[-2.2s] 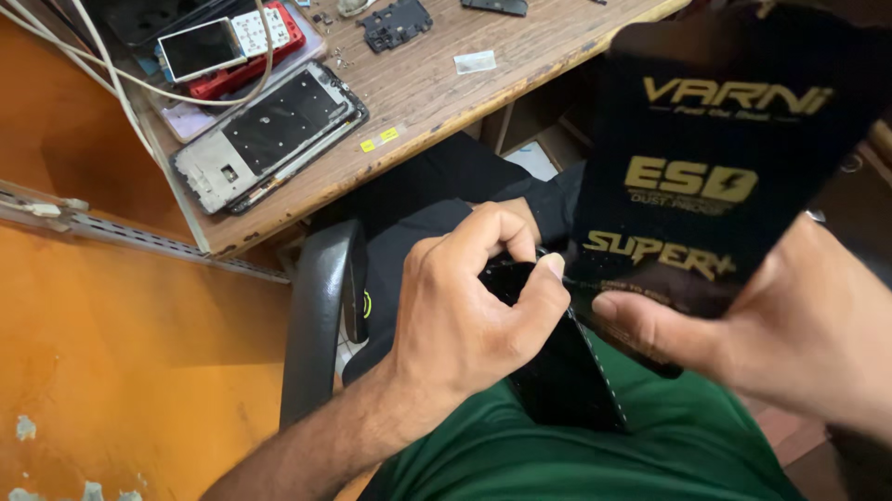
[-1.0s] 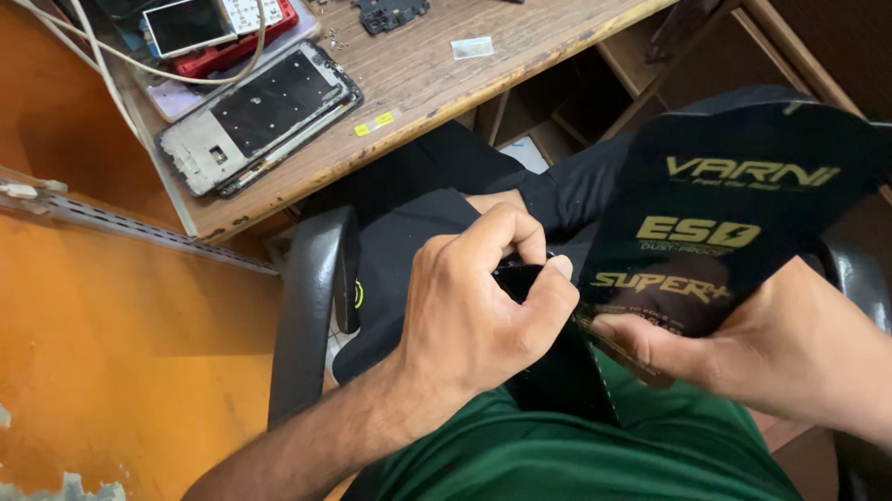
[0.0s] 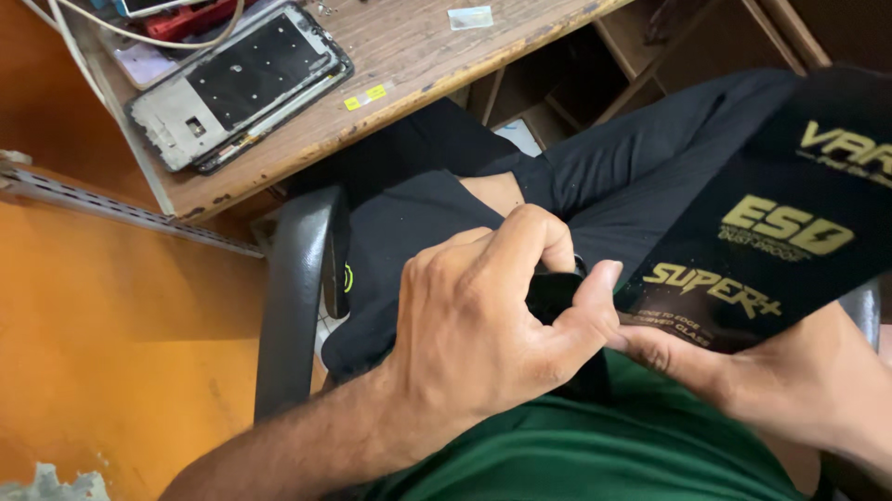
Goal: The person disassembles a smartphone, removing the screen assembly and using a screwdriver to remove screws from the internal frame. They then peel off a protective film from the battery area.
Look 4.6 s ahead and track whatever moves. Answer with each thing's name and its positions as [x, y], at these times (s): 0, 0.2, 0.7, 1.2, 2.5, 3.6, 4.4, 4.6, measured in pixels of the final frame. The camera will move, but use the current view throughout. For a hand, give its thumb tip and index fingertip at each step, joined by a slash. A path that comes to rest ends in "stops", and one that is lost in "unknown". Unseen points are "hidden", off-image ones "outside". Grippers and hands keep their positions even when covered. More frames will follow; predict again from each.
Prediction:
smartphone body frame with silver plate: [564, 306] [565, 312] [557, 308] [556, 323] [561, 296] [510, 247] hidden hidden
phone screen assembly with green backing: [557, 299] [558, 308] [541, 293] [561, 358] [547, 332] [498, 258] hidden hidden
black VARNI plastic card with grey back: [774, 230] [773, 235] [768, 287] [737, 328] [766, 403] [535, 10] stops
left hand: [612, 281]/[555, 271] [602, 279]/[557, 272] [588, 261]/[552, 239] [568, 257]/[533, 237] [515, 237]/[493, 217] [474, 198]/[453, 198] [497, 145]/[462, 124] [512, 160]/[475, 125]
right hand: [626, 347]/[640, 330] [610, 354]/[618, 335] [658, 412]/[658, 347] [632, 397]/[631, 363] [657, 408]/[664, 381] [549, 176]/[548, 90] unknown

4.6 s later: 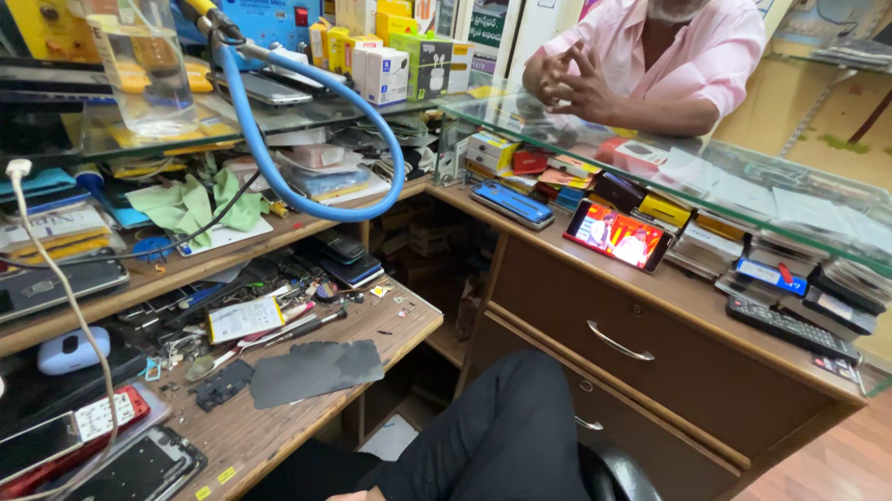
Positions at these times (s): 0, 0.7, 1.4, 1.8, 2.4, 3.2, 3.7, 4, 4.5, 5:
left hand: [373, 479]/[332, 455] outside outside/[378, 500] outside/[381, 490] outside/[387, 489] outside/[385, 484] outside/[380, 490] outside outside outside
right hand: outside/[372, 492] outside outside outside outside outside outside outside outside outside

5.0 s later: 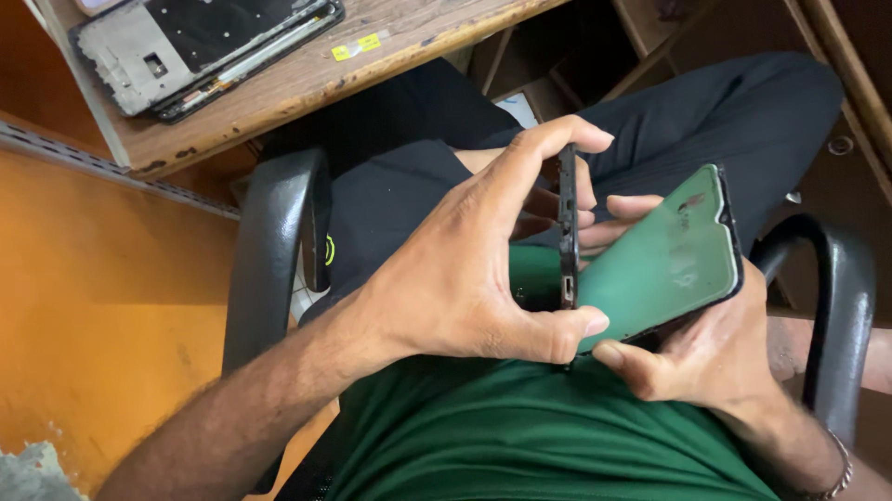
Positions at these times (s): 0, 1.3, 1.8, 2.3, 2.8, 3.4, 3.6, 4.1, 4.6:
smartphone body frame with silver plate: [569, 244] [574, 236] [560, 242] [563, 241] [571, 234] [564, 239] [582, 229] [546, 234] [557, 227]
phone screen assembly with green backing: [661, 262] [674, 258] [671, 268] [676, 283] [699, 286] [706, 288] [716, 283] [741, 290] [808, 307]
left hand: [586, 336]/[586, 148] [579, 335]/[583, 139] [576, 336]/[577, 150] [574, 339]/[590, 154] [565, 342]/[594, 147] [570, 334]/[598, 133] [575, 328]/[608, 136] [549, 299]/[555, 114] [551, 282]/[529, 84]
right hand: [594, 349]/[622, 206] [602, 343]/[639, 201] [594, 347]/[642, 211] [605, 356]/[645, 213] [621, 349]/[663, 208] [637, 346]/[673, 202] [637, 347]/[680, 202] [687, 352]/[740, 201] [787, 368]/[865, 216]

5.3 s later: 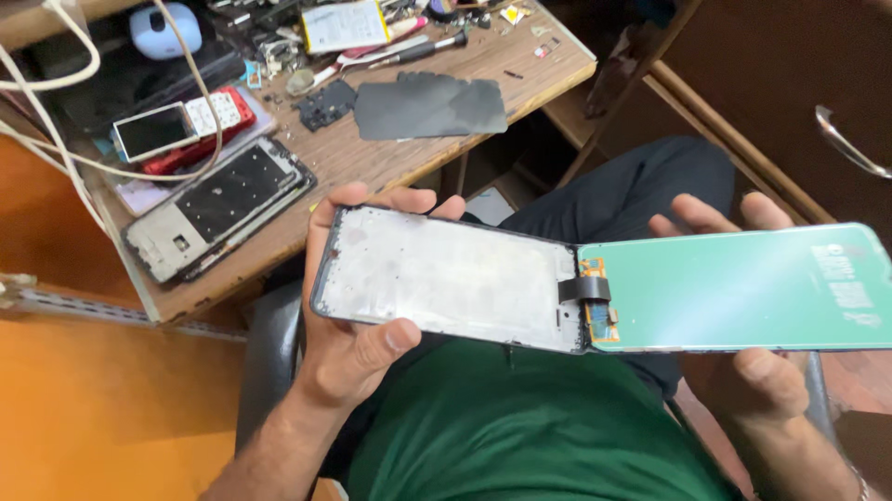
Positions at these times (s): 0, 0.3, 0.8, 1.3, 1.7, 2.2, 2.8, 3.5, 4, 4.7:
smartphone body frame with silver plate: [449, 278] [446, 277] [449, 278] [456, 266] [490, 320] [471, 309] [433, 283] [433, 275] [440, 238] [430, 232]
phone screen assembly with green backing: [739, 289] [723, 291] [712, 293] [711, 275] [701, 328] [725, 357] [752, 265] [852, 229] [666, 136] [643, 60]
left hand: [409, 330]/[366, 186] [403, 330]/[360, 189] [401, 328]/[361, 193] [414, 322]/[374, 182] [508, 405]/[452, 224] [509, 388]/[427, 230] [405, 337]/[372, 168] [397, 311]/[381, 161] [379, 259]/[387, 142] [377, 242]/[389, 145]
right hand: [737, 348]/[751, 201] [729, 349]/[730, 200] [724, 355]/[716, 212] [719, 331]/[707, 207] [640, 387]/[670, 244] [638, 369]/[718, 253] [775, 295]/[737, 198] outside/[864, 183] [738, 105]/[624, 133] [732, 16]/[599, 32]

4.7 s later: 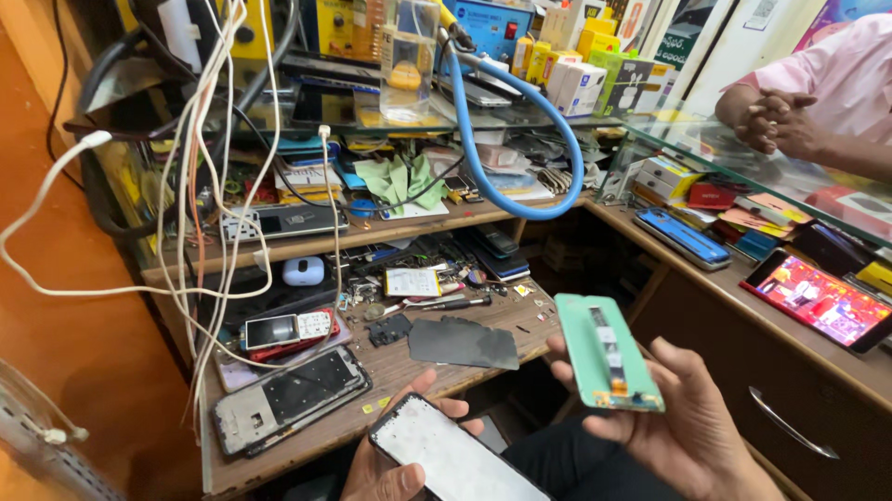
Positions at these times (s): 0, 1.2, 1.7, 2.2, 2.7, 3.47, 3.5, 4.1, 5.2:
smartphone body frame with silver plate: [453, 456] hidden hidden hidden hidden hidden hidden [507, 499] [422, 401]
black VARNI plastic card with grey back: [463, 344] [463, 344] [463, 344] [463, 344] [463, 344] [463, 344] [463, 344] [463, 344] [642, 269]

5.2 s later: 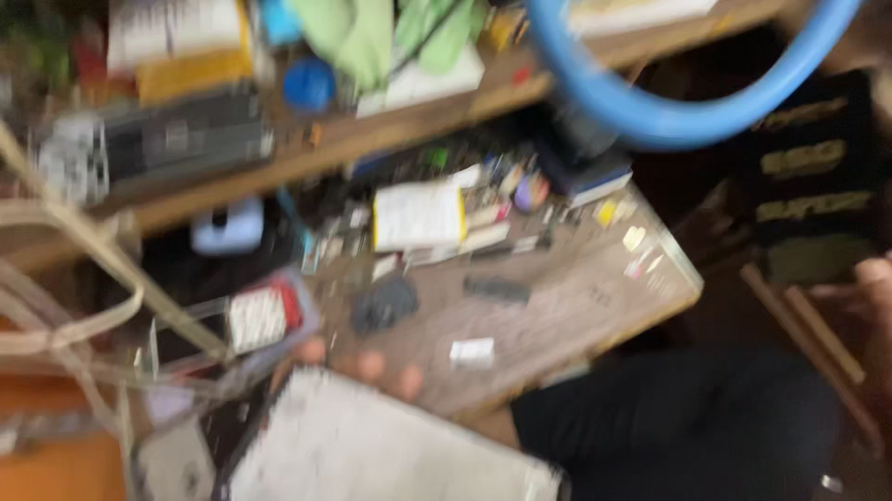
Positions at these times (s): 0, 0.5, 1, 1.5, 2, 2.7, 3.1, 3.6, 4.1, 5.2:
smartphone body frame with silver plate: [383, 452] [346, 445] [311, 439] [409, 444] [441, 348] [463, 337] [465, 240] [425, 252] stops
black VARNI plastic card with grey back: [811, 174] outside hidden hidden hidden hidden hidden hidden hidden hidden
small black plastic speaker module: [496, 289] [496, 289] [496, 289] [487, 281] [488, 269] [488, 269] hidden hidden hidden hidden
small translucent white film piece: [471, 351] [471, 351] [471, 351] [452, 287] [458, 271] [458, 271] hidden hidden hidden hidden
right hand: [849, 279]/[840, 273] outside unknown

